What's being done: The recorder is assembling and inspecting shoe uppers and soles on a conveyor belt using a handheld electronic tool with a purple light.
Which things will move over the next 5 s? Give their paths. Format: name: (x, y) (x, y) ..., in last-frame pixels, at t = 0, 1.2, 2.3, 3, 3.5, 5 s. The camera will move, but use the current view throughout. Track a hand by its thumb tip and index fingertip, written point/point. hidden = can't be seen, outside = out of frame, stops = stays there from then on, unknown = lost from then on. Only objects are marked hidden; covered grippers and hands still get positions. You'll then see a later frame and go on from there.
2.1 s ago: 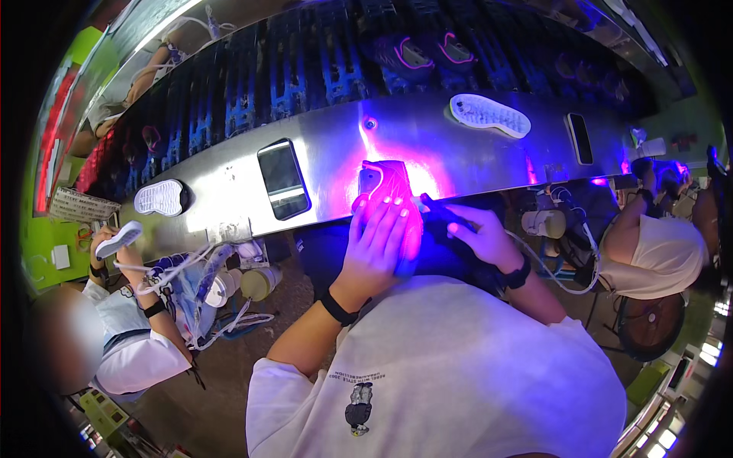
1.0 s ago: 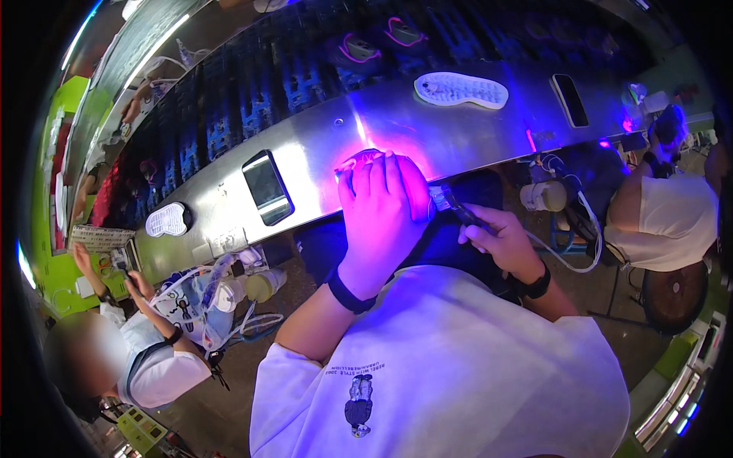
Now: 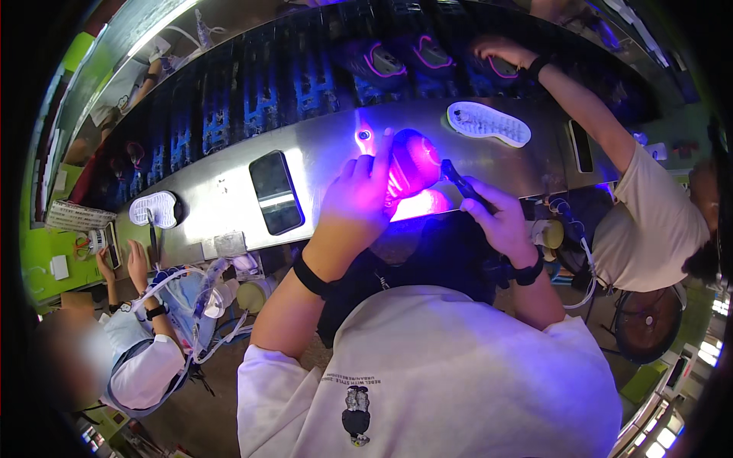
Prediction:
black glue brush tool: (465, 187) (481, 180) (465, 214) (501, 209) (487, 192) (521, 174)
dark shoe upper with pink trim: (409, 167) (446, 225) (418, 212) (429, 204) (419, 209) hidden
left hand: (390, 202)/(385, 138) (447, 239)/(435, 201) (410, 212)/(406, 188) (408, 179)/(421, 187) (381, 197)/(428, 210) (264, 73)/(253, 75)
right hand: (465, 204)/(463, 180) (483, 198)/(480, 172) (474, 234)/(462, 205) (511, 225)/(507, 200) (501, 208)/(490, 179) (516, 193)/(517, 180)

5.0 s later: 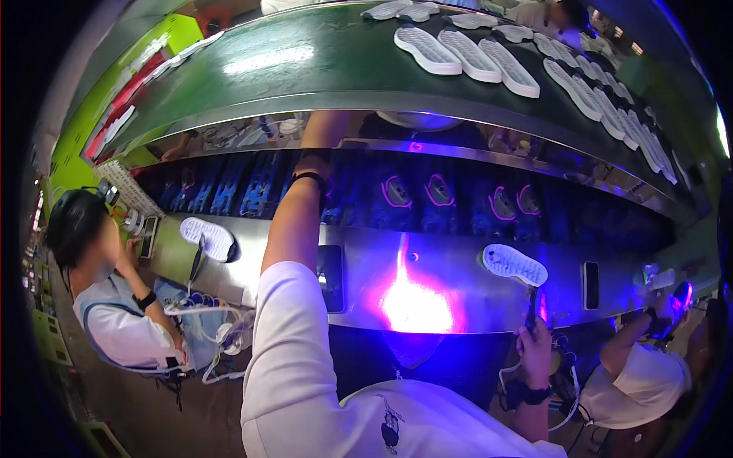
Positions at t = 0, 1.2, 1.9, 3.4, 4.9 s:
black glue brush tool: (531, 309) (526, 303) (479, 316) (480, 351) (494, 305)
dark shoe upper with pink trim: (439, 191) (419, 192) (421, 329) (437, 335) (456, 289)
left hand: (332, 157)/(321, 154) (418, 161)/(409, 160) (434, 351)/(426, 316) (445, 357)/(451, 326) (437, 321)/(444, 269)
right hand: (521, 326)/(526, 314) (518, 320)/(524, 302) (478, 329)/(479, 308) (480, 365)/(476, 344) (493, 321)/(488, 305)

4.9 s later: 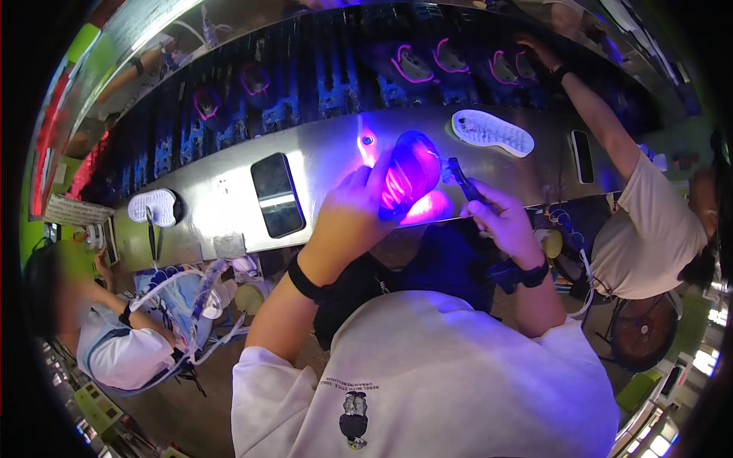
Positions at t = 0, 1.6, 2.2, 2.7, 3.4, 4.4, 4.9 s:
black glue brush tool: (467, 187) (480, 238) (496, 218) (502, 202) (478, 168) (516, 186) (499, 173)
dark shoe upper with pink trim: (408, 174) (422, 220) (440, 219) (446, 218) (449, 224) (292, 93) (272, 83)
dark shoe upper with pink trim: (412, 65) (412, 65) (412, 65) (412, 65) (412, 65) (412, 65) (345, 71)
left hand: (396, 219)/(387, 152) (410, 221)/(403, 200) (410, 187)/(419, 191) (404, 200)/(446, 216) (420, 213)/(431, 184) (299, 49)/(285, 47) (343, 61)/(327, 67)
right hand: (469, 207)/(459, 187) (486, 257)/(472, 229) (508, 237)/(504, 208) (510, 217)/(505, 190) (478, 189)/(478, 163) (513, 205)/(514, 190) (497, 194)/(498, 176)

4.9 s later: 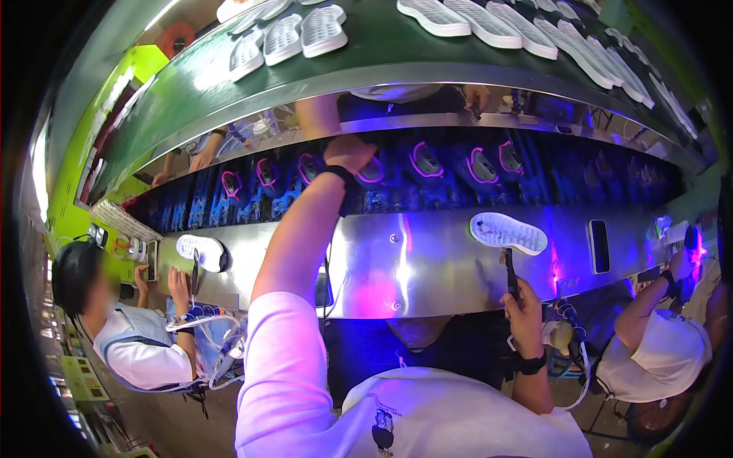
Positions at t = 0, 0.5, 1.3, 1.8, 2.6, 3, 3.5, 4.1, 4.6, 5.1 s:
black glue brush tool: (511, 275) (526, 284) (463, 299) (455, 311) (470, 334) (473, 324) (471, 325) (497, 336) (504, 290) (496, 285)
dark shoe upper with pink trim: (369, 169) (346, 184) stops
dark shoe upper with pink trim: (426, 161) (417, 163) (407, 315) (411, 318) (416, 315) (427, 319) (426, 318) (450, 303) (459, 271) (442, 285)
left hand: (374, 149)/(360, 153) (418, 142)/(410, 138) (427, 350)/(416, 317) (424, 355)/(420, 331) (430, 350)/(435, 320) (447, 344)/(439, 306) (450, 343)/(439, 306) (468, 322)/(458, 276) (474, 291)/(459, 244) (434, 321)/(434, 264)
right hand: (506, 296)/(509, 277) (518, 306)/(526, 284) (466, 311)/(465, 289) (455, 324)/(454, 303) (470, 349)/(467, 327) (474, 339)/(470, 316) (474, 340)/(468, 318) (493, 354)/(500, 327) (512, 307)/(510, 282) (497, 302)/(495, 279)

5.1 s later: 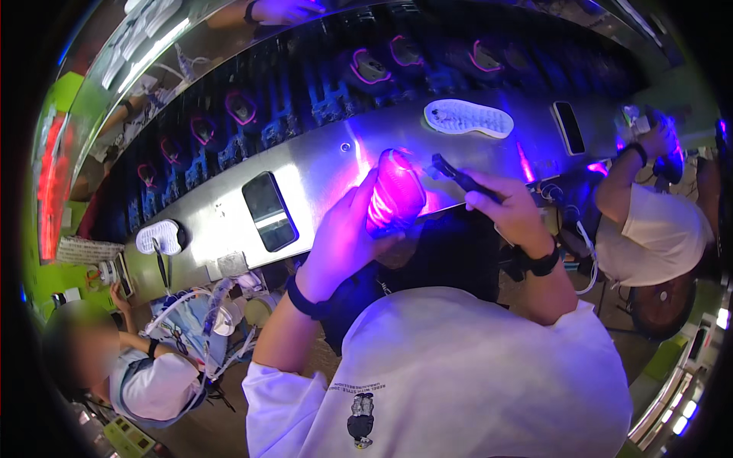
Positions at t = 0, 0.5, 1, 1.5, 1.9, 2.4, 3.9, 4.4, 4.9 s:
black glue brush tool: (463, 180) (461, 188) (467, 222) (472, 235) (478, 231) (484, 202) (474, 199) (456, 196) (500, 161)
dark shoe upper with pink trim: (395, 192) (415, 227) (424, 229) (397, 223) (402, 221) (414, 214) (423, 221) (362, 131) (266, 109)
left hand: (398, 237)/(378, 169) (428, 271)/(413, 202) (424, 232)/(416, 210) (400, 228)/(391, 207) (403, 222)/(395, 202) (387, 191)/(407, 193) (383, 205)/(428, 206) (357, 133)/(344, 116) (271, 93)/(259, 93)
right hand: (468, 200)/(459, 173) (471, 209)/(457, 177) (473, 240)/(462, 215) (481, 250)/(463, 224) (487, 245)/(472, 221) (496, 218)/(488, 193) (476, 211)/(468, 187) (462, 211)/(457, 185) (500, 182)/(499, 168)

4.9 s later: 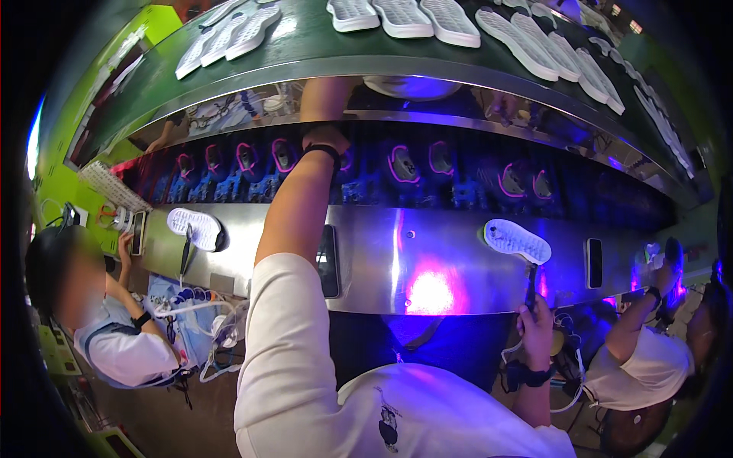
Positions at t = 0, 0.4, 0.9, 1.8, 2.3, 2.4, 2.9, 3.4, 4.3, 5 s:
black glue brush tool: (531, 286) (524, 268) (517, 274) (499, 292) (469, 295) (469, 303) (479, 340) (490, 333) (528, 321) (513, 285)
dark shoe upper with pink trim: (403, 165) (409, 168) (399, 160) (384, 159) stops
dark shoe upper with pink trim: (441, 158) (441, 158) (441, 158) (432, 294) (431, 319) (430, 317) (435, 317) (448, 315) (490, 293) (473, 274)
left hand: (348, 139)/(337, 134) (407, 148)/(398, 149) (423, 126)/(414, 117) (439, 306)/(432, 269) (440, 352)/(437, 320) (438, 351)/(438, 321) (433, 347)/(445, 320) (461, 343)/(459, 307) (497, 308)/(493, 270) (451, 305)/(462, 255)
right hand: (524, 306)/(528, 292) (517, 283)/(520, 272) (509, 290)/(513, 277) (497, 306)/(504, 283) (472, 308)/(470, 290) (470, 316)/(468, 298) (481, 353)/(476, 334) (489, 346)/(485, 326) (528, 336)/(535, 315) (511, 299)/(509, 281)

